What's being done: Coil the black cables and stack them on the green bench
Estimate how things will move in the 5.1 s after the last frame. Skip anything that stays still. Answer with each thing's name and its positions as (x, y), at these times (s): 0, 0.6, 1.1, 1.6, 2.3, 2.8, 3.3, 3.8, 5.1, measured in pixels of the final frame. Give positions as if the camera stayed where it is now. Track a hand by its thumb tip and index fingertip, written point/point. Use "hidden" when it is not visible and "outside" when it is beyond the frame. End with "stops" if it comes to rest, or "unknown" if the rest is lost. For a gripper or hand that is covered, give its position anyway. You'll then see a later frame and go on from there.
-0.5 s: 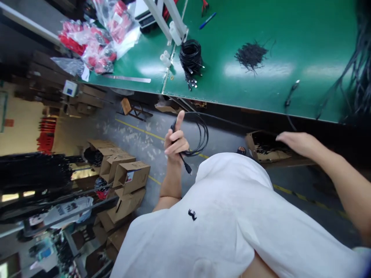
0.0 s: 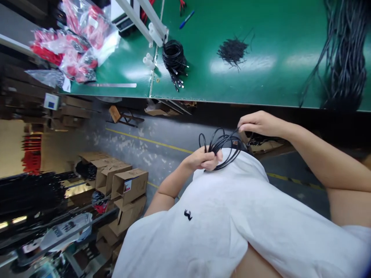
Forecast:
black USB cable: (221, 148) (189, 134) (217, 143) (216, 150) (207, 135) (205, 136) (204, 119) (209, 105) (209, 105)
left hand: (212, 154)/(219, 161) (196, 126)/(201, 127) (225, 150)/(226, 157) (220, 145)/(214, 150) (197, 131)/(197, 142) (204, 131)/(201, 141) (204, 121)/(201, 130) (206, 102)/(207, 116) (207, 99)/(211, 94)
right hand: (238, 127)/(242, 130) (254, 146)/(249, 148) (238, 143)/(227, 141) (217, 146)/(219, 144) (217, 129)/(217, 134) (202, 140)/(199, 136) (244, 75)/(247, 73) (249, 72)/(249, 72) (207, 99)/(207, 106)

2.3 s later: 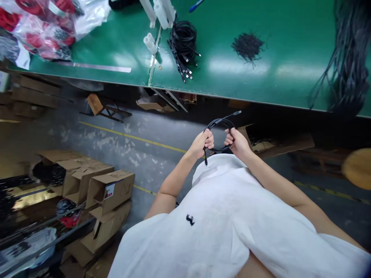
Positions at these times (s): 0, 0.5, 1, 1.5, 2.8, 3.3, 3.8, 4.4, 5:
black USB cable: (220, 133) (216, 134) (216, 115) (223, 100) (224, 100) (225, 107) (226, 77) (224, 94) (229, 104)
left hand: (211, 127)/(209, 139) (217, 127)/(212, 138) (218, 117)/(213, 127) (223, 95)/(221, 112) (223, 93)/(225, 89) (228, 93)/(228, 93) (225, 84)/(227, 74) (224, 88)/(225, 83) (223, 93)/(224, 93)
right hand: (231, 127)/(227, 132) (212, 138)/(207, 134) (250, 76)/(252, 75) (255, 74)/(255, 73) (224, 93)/(222, 101) (228, 90)/(230, 95) (229, 76)/(230, 80) (226, 83)/(226, 87) (226, 86)/(226, 91)

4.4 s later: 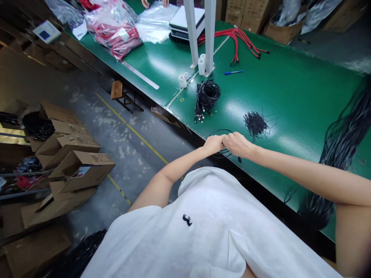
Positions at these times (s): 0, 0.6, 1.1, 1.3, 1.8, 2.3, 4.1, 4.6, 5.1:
black USB cable: (223, 148) (224, 158) (228, 144) (232, 145) (233, 148) (230, 81) hidden hidden hidden
black USB cable: hidden hidden hidden hidden hidden hidden (271, 189) (246, 264) (252, 143)
left hand: (225, 143)/(228, 138) (224, 145)/(225, 145) (228, 157)/(228, 148) (228, 156)/(229, 149) (233, 151)/(237, 153) (192, 121)/(192, 117) (223, 173)/(226, 167) (228, 190)/(223, 193) (200, 181)/(199, 182)
right hand: (227, 142)/(227, 144) (227, 144)/(226, 146) (226, 152)/(226, 161) (226, 150)/(232, 162) (231, 154)/(232, 152) (218, 88)/(224, 93) (254, 187)/(251, 191) unknown

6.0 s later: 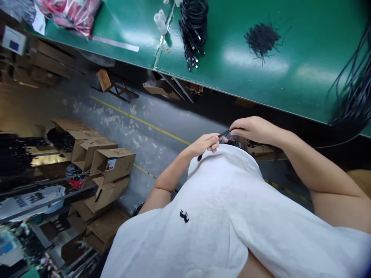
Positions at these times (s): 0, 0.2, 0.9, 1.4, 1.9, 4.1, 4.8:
black USB cable: (223, 136) (222, 133) (178, 127) (203, 129) (218, 143) (198, 130) (212, 138)
left hand: (221, 135)/(225, 143) (222, 135)/(226, 141) (159, 117)/(161, 105) (213, 126)/(217, 129) (209, 132)/(213, 141) (174, 111)/(190, 106) (207, 123)/(214, 142)
right hand: (230, 132)/(231, 134) (231, 129)/(230, 131) (272, 131)/(269, 131) (242, 141)/(237, 144) (244, 116)/(237, 121) (317, 121)/(313, 127) (236, 120)/(227, 121)

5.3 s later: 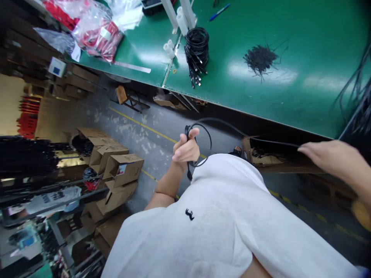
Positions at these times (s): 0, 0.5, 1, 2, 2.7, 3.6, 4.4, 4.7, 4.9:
black USB cable: (198, 144) (225, 154) (196, 140) (190, 138) (217, 148) (194, 138) (189, 145) (203, 143) (219, 154)
left hand: (183, 127)/(196, 131) (227, 155)/(226, 167) (177, 125)/(190, 132) (170, 126)/(174, 116) (217, 155)/(221, 162) (170, 122)/(178, 119) (189, 135)/(191, 123) (222, 153)/(227, 152) (226, 169)/(230, 174)
right hand: (294, 151)/(293, 154) (240, 147)/(239, 151) (270, 140)/(268, 145) (284, 146)/(281, 152) (239, 136)/(237, 140) (246, 146)/(243, 144) (257, 145)/(255, 139) (239, 157)/(234, 157) (242, 148)/(235, 151)

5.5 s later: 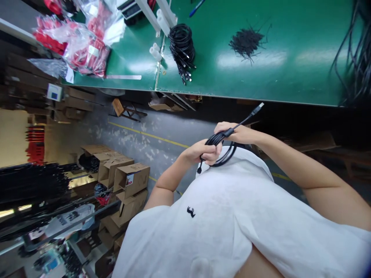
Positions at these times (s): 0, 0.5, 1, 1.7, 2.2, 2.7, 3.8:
black USB cable: (221, 145) (213, 120) (219, 140) (212, 120) (218, 97) (217, 87) (220, 83)
black twist tie: hidden hidden hidden hidden hidden (263, 67) (216, 90)
left hand: (217, 148)/(218, 154) (207, 116)/(208, 127) (211, 130)/(214, 137) (204, 115)/(206, 124) (212, 92)/(212, 109) (215, 81)/(214, 97) (219, 87)/(220, 85)
right hand: (216, 137)/(216, 137) (220, 112)/(229, 121) (213, 125)/(210, 127) (219, 108)/(222, 118) (227, 78)/(224, 97) (264, 69)/(266, 67) (221, 89)/(222, 96)

